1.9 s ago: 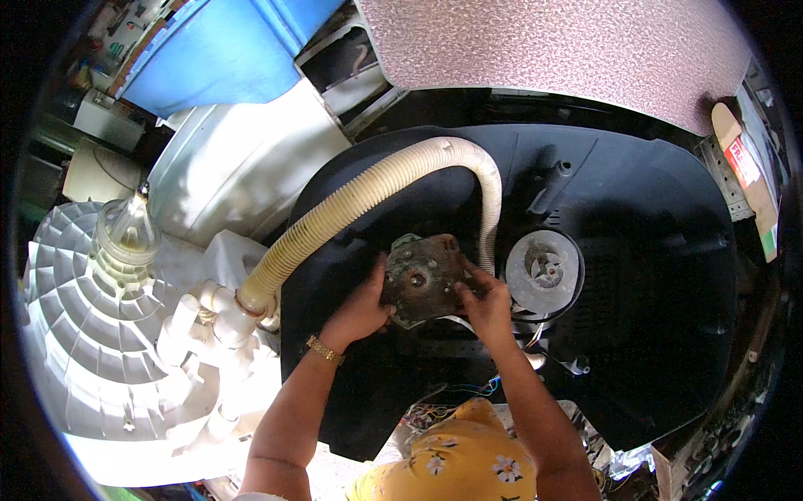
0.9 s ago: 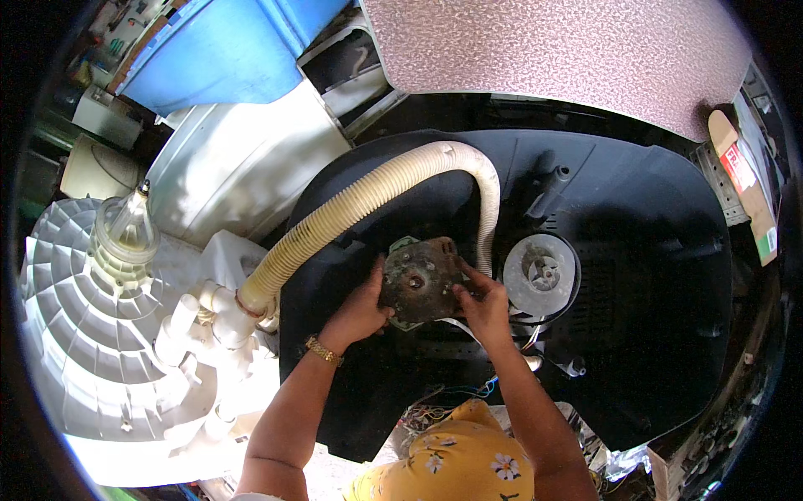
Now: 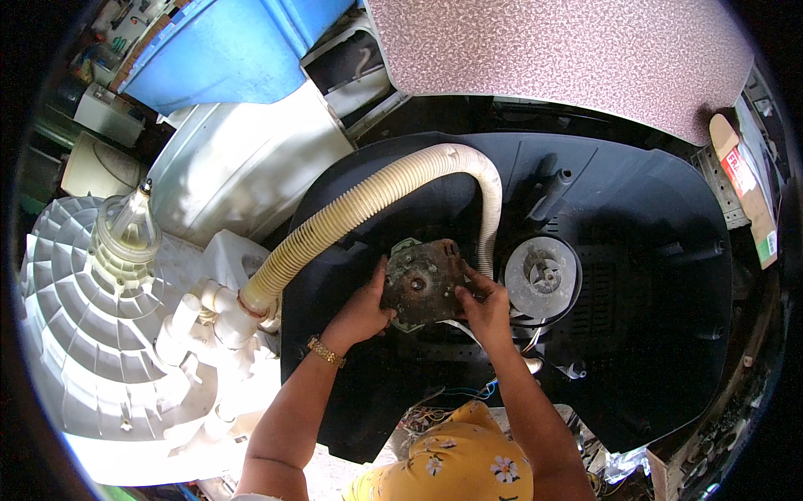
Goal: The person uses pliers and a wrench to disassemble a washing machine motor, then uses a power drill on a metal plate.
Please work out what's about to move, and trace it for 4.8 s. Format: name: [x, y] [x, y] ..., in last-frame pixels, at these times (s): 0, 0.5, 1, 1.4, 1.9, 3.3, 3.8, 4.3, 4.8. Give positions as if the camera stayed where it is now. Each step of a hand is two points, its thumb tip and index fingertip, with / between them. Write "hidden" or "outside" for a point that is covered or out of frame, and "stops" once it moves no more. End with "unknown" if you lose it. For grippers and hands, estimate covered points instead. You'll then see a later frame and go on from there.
rusty metal mounting plate: [424, 282] [423, 281] [533, 365] hidden [621, 500] outside [595, 493] [638, 492] [618, 500]
left hand: [395, 314]/[385, 255] [390, 314]/[383, 258] [451, 415]/[454, 327] outside outside/[637, 483] outside outside/[608, 475] outside/[647, 467] outside/[618, 486]
right hand: [459, 291]/[462, 268] [462, 292]/[465, 266] [588, 378]/[629, 330] unknown

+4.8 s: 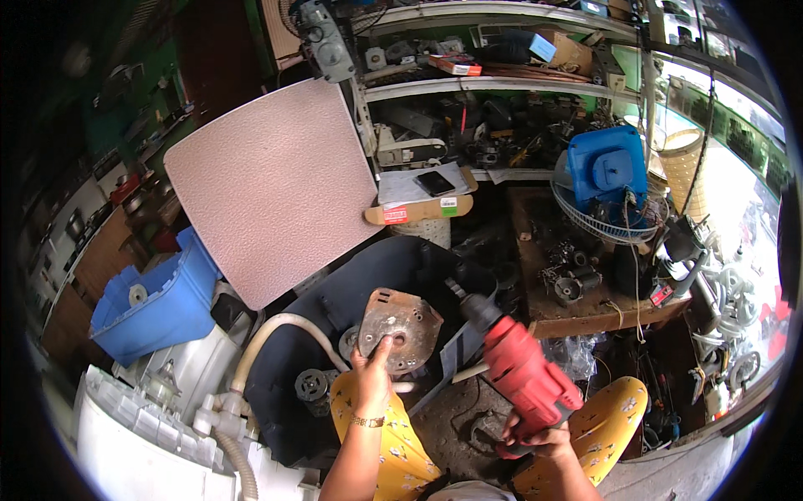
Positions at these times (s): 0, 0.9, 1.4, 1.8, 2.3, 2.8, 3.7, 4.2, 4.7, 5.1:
rusty metal mounting plate: [399, 332] [396, 333] [401, 334] [399, 339] [393, 336] [439, 382] [389, 330] [387, 334] [393, 332] [399, 325]
red power drill: [527, 376] [494, 389] [492, 386] [483, 390] [485, 391] [468, 374] [487, 390] [484, 386] [486, 388] [479, 387]
left hand: [388, 338]/[381, 328] [386, 340]/[378, 330] [391, 341]/[384, 332] [389, 343]/[385, 335] [380, 340]/[375, 332] [416, 371]/[440, 353] [377, 337]/[373, 328] [377, 341]/[373, 337] [383, 336]/[378, 328] [388, 331]/[383, 327]
right hand: [531, 442]/[517, 415] [510, 447]/[494, 418] [508, 442]/[491, 414] [500, 435]/[484, 408] [503, 439]/[488, 410] [479, 426]/[480, 392] [503, 450]/[489, 415] [504, 438]/[489, 418] [500, 445]/[485, 423] [495, 451]/[471, 430]

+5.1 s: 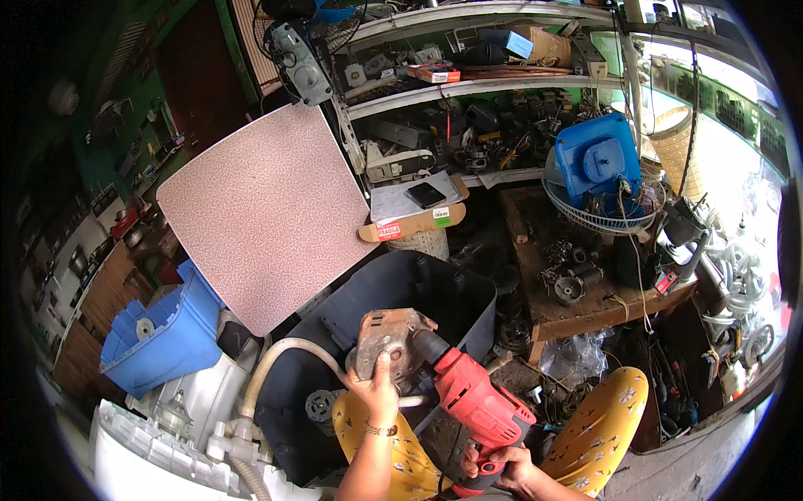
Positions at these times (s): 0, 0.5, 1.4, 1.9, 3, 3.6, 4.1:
rusty metal mounting plate: [393, 347] [375, 342] [372, 345] [384, 341] [382, 345] [370, 345] [361, 346]
red power drill: [478, 401] [480, 394] [476, 396] [469, 396] [473, 399] [467, 398] [469, 387]
left hand: [381, 353]/[377, 349] [364, 347]/[363, 345] [359, 348]/[356, 347] [373, 348]/[369, 347] [369, 352]/[367, 352] [362, 351]/[359, 348] [352, 350]/[345, 346]
right hand: [499, 463]/[473, 443] [500, 447]/[490, 429] [498, 455]/[481, 431] [490, 460]/[466, 432] [496, 460]/[472, 435] [487, 457]/[468, 441] [500, 444]/[481, 416]

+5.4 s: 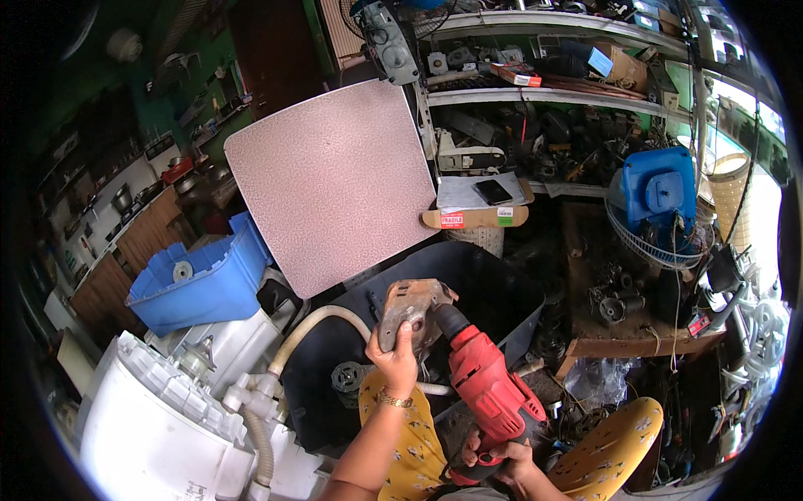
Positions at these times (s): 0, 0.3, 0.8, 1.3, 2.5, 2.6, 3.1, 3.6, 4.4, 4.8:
rusty metal mounting plate: [415, 316] [425, 315] [425, 313] [415, 308] [420, 318] [419, 322] [411, 316] [426, 322] stops
red power drill: [488, 385] [504, 377] [503, 379] [515, 379] [504, 389] [499, 392] [510, 386] [510, 398] stops
left hand: [406, 324]/[401, 318] [416, 320]/[410, 321] [414, 318]/[408, 315] [406, 309]/[400, 309] [409, 319]/[404, 313] [407, 321]/[402, 316] [405, 312]/[399, 304] [418, 322]/[413, 314] [424, 321]/[420, 314] [414, 320]/[409, 312]
right hand: [497, 457]/[479, 430] [516, 447]/[497, 414] [511, 451]/[493, 419] [527, 443]/[514, 407] [507, 455]/[502, 415] [499, 457]/[487, 426] [526, 445]/[526, 391] [510, 460]/[501, 441] [515, 458]/[522, 414] [509, 462]/[500, 443]

